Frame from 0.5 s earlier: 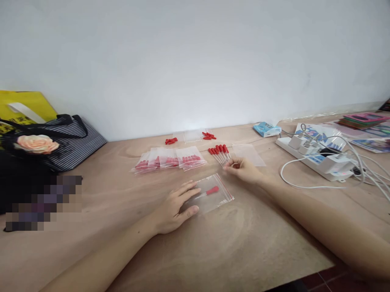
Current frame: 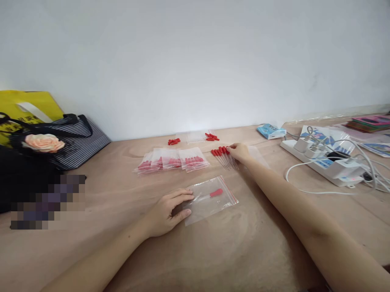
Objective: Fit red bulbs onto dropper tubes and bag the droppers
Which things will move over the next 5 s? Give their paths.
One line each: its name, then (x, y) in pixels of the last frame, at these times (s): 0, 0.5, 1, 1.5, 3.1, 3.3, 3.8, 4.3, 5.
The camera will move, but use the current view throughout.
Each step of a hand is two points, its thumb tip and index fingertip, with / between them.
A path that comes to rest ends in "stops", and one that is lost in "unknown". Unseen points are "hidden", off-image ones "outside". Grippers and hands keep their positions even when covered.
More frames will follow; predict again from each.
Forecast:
dropper with red bulb: (233, 157) (238, 164) (232, 173) (218, 182) (209, 198) stops
dropper with red bulb: (230, 157) (230, 157) (230, 157) (230, 157) (240, 156) (238, 160) (229, 177) (213, 193) (208, 195)
left hand: (189, 211)/(195, 199) (189, 211)/(196, 199) (190, 209)/(191, 205) (190, 209)/(196, 194) (189, 212)/(195, 204) (190, 214)/(195, 202) (190, 213)/(196, 201) (192, 223)/(197, 200) (192, 221)/(197, 200)
right hand: (227, 149)/(228, 150) (243, 150)/(243, 147) (238, 163)/(241, 162) (224, 177)/(228, 176) (234, 151)/(235, 145) unknown

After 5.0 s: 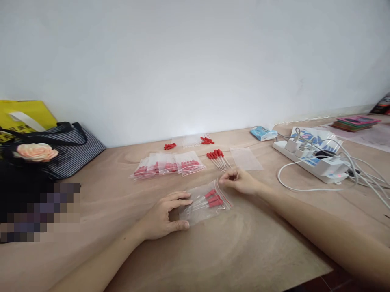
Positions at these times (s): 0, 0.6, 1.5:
dropper with red bulb: (224, 159) (224, 159) (223, 178)
left hand: (189, 224)/(194, 203) (187, 216)/(194, 204) (187, 214)/(195, 204)
right hand: (220, 182)/(220, 185) (218, 158)/(219, 156) (226, 174)/(227, 171)

